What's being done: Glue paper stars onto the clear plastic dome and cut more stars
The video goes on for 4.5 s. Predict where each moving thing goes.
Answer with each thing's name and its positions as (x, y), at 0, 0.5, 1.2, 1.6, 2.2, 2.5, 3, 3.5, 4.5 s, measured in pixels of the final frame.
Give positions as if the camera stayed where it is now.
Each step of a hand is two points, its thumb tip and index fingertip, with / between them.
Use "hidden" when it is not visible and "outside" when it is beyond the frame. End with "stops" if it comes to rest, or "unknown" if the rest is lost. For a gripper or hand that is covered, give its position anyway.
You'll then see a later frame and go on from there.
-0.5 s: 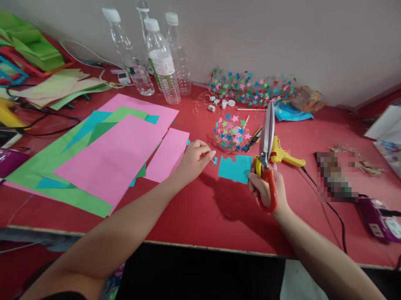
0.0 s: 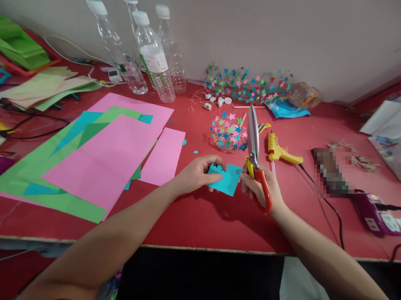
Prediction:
scissors with red and yellow handles: (256, 163) (267, 158) (237, 178) stops
small teal paper piece with notched edge: (226, 178) (225, 168) (191, 139) (194, 143) (193, 143) (192, 142) (190, 142) (191, 143) (195, 149)
left hand: (224, 178)/(225, 172) (233, 176)/(231, 180) (203, 146)/(206, 155) (209, 149)/(214, 153) (209, 149)/(214, 154) (207, 149)/(209, 156) (206, 150)/(208, 156) (206, 150)/(209, 156) (205, 148)/(207, 162)
right hand: (238, 178)/(243, 179) (242, 170)/(246, 175) (227, 192)/(237, 193) (230, 192)/(236, 195) (229, 188)/(240, 197) (229, 188)/(241, 197) (229, 188)/(241, 197) (227, 188)/(241, 196) (236, 188)/(239, 200)

